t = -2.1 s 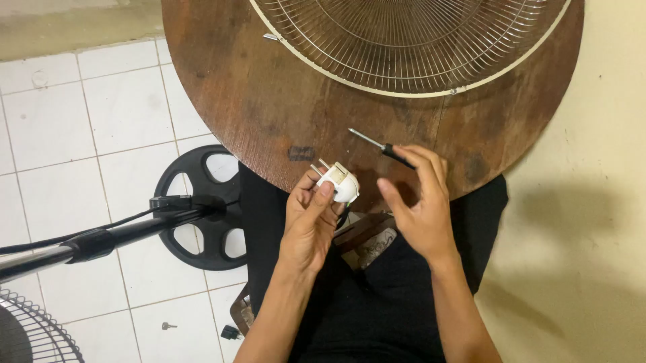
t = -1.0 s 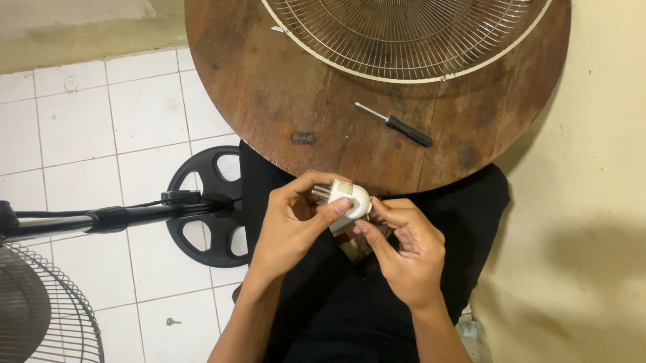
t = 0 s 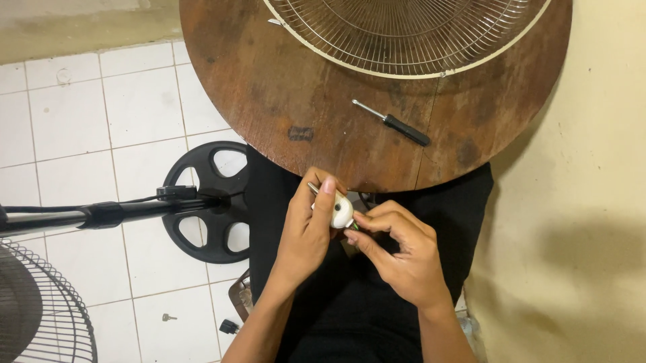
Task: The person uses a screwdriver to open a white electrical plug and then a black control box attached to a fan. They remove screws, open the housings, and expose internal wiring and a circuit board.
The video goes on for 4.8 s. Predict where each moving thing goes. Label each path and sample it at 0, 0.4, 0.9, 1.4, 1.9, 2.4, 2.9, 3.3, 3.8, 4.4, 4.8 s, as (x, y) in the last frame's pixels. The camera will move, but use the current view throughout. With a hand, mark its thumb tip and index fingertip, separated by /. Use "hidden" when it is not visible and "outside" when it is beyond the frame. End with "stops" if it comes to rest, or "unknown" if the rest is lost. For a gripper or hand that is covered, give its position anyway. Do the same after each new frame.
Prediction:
white electrical plug: (338, 210) (347, 203) (357, 167) (350, 159) (354, 162) stops
black-handled screwdriver: (392, 122) (392, 122) (392, 122) (392, 119) (411, 161) (390, 156) (374, 154) (373, 156) (372, 157) (373, 158) hidden
left hand: (329, 181)/(341, 198) (349, 194)/(344, 174) (356, 178)/(357, 148) (350, 168)/(347, 146) (352, 172)/(353, 152) (356, 169)/(355, 148) stops
right hand: (350, 235)/(356, 220) (354, 222)/(359, 196) (364, 186)/(367, 162) (399, 137)/(400, 119) (432, 184)/(421, 161) (422, 190)/(405, 158) (392, 185)/(381, 164) (387, 177)/(370, 157) (381, 174)/(396, 147) (382, 173)/(395, 151) (382, 174)/(380, 161)

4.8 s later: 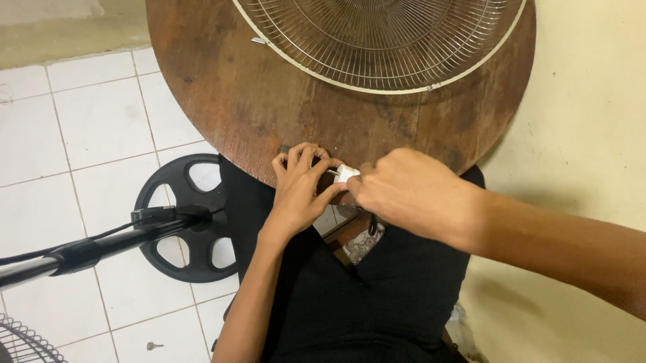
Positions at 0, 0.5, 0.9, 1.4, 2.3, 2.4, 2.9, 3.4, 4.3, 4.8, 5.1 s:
black-handled screwdriver: hidden hidden hidden hidden (362, 172) (361, 176) (365, 176) (370, 200) (368, 211) stops
left hand: (348, 188)/(338, 164) (348, 187)/(335, 163) (347, 189)/(336, 165) (345, 188)/(335, 164) (347, 187)/(338, 164) (346, 187)/(336, 163) (347, 182)/(337, 160) (340, 191)/(335, 163) stops
right hand: (375, 194)/(372, 180) (382, 193)/(344, 170) (359, 180)/(359, 161) (383, 185)/(348, 168) (382, 185)/(357, 169) (397, 193)/(363, 176) (399, 188)/(377, 171) (373, 206)/(381, 208) (365, 223)/(376, 219) (365, 222)/(375, 216) (369, 216)/(370, 223)

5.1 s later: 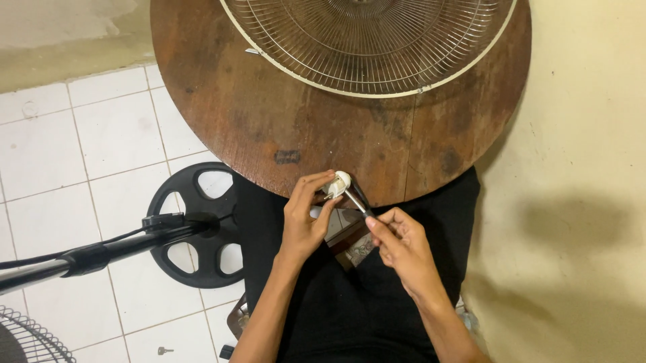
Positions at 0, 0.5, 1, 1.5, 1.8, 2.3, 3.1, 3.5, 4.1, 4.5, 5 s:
black-handled screwdriver: (368, 213) (371, 220) (370, 223) (371, 227) (379, 224) (371, 188) (375, 186) (375, 185) (374, 214) (373, 216) (372, 221)
left hand: (338, 197)/(333, 174) (338, 197)/(333, 173) (341, 201)/(336, 179) (340, 197)/(333, 171) (339, 194)/(335, 169) (348, 190)/(343, 169) (346, 192)/(345, 173) (347, 192)/(345, 172) (327, 179)/(331, 156) (336, 183)/(337, 154) (347, 192)/(344, 162)
right hand: (371, 220)/(373, 227) (369, 228)/(373, 220) (377, 219)/(362, 230) (368, 229)/(364, 237) (363, 228)/(370, 225) (346, 201)/(353, 178) (353, 200)/(357, 179) (351, 199)/(357, 180) (369, 226)/(366, 205) (363, 221)/(361, 195) (365, 230)/(364, 211)

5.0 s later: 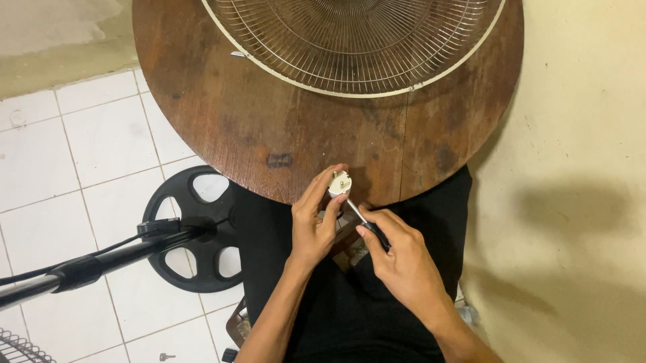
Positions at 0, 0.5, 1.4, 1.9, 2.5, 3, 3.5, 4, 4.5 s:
white electrical plug: (340, 185) (341, 188) (339, 191) (335, 189) (332, 196) (332, 195) (326, 196) (328, 200) (330, 200)
left hand: (342, 194)/(338, 165) (346, 197)/(338, 169) (346, 198)/(334, 172) (342, 197)/(332, 171) (337, 202)/(324, 176) (339, 202)/(324, 177) (334, 201)/(321, 179) (336, 206)/(322, 182) (339, 207)/(327, 181)
right hand: (361, 233)/(360, 214) (368, 239)/(369, 222) (374, 236)/(379, 224) (374, 227)/(374, 217) (372, 229)/(371, 232) (363, 236)/(371, 236) (362, 240)/(374, 230) (369, 240)/(375, 233) (372, 230)/(370, 236)

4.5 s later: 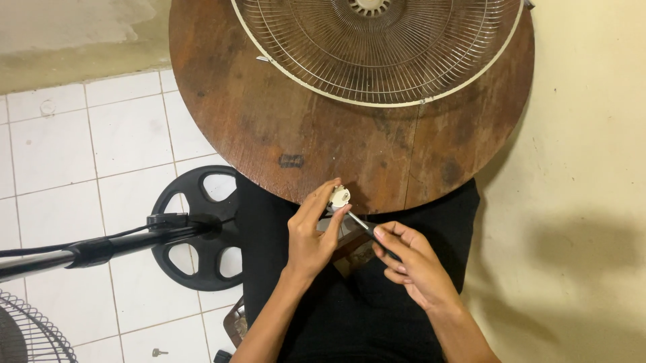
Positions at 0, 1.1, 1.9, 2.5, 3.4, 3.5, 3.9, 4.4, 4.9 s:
left hand: (347, 206)/(337, 181) (347, 207)/(336, 179) (353, 213)/(346, 186) (346, 210)/(331, 176) (354, 216)/(344, 186) (356, 216)/(345, 186) (353, 213)/(338, 181) (354, 216)/(343, 185) (350, 211)/(338, 183)
right hand: (377, 231)/(374, 237) (374, 237)/(376, 240) (382, 236)/(380, 243) (380, 237)/(375, 241) (374, 251)/(383, 246) (375, 253)/(383, 251) (378, 247)/(379, 242) (380, 239)/(373, 248) (378, 245)/(385, 244)

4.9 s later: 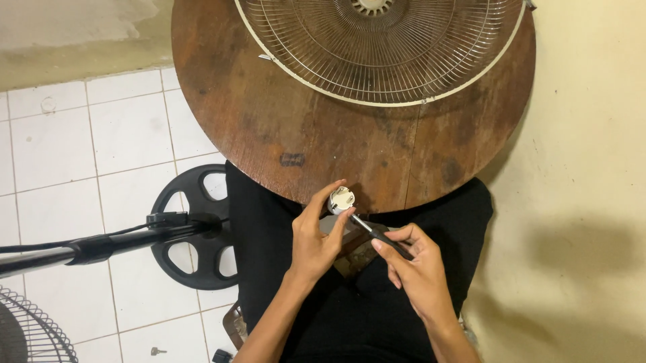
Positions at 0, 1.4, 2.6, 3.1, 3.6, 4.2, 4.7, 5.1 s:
black-handled screwdriver: (376, 235) (374, 237) (372, 242) (375, 240) (372, 245) stops
right hand: (379, 244)/(386, 243) (369, 245)/(379, 237) (378, 240)/(371, 242) (370, 241)/(376, 240) (379, 240)/(376, 248) (379, 244)/(373, 248) (372, 246)/(370, 247) (378, 236)/(361, 248)

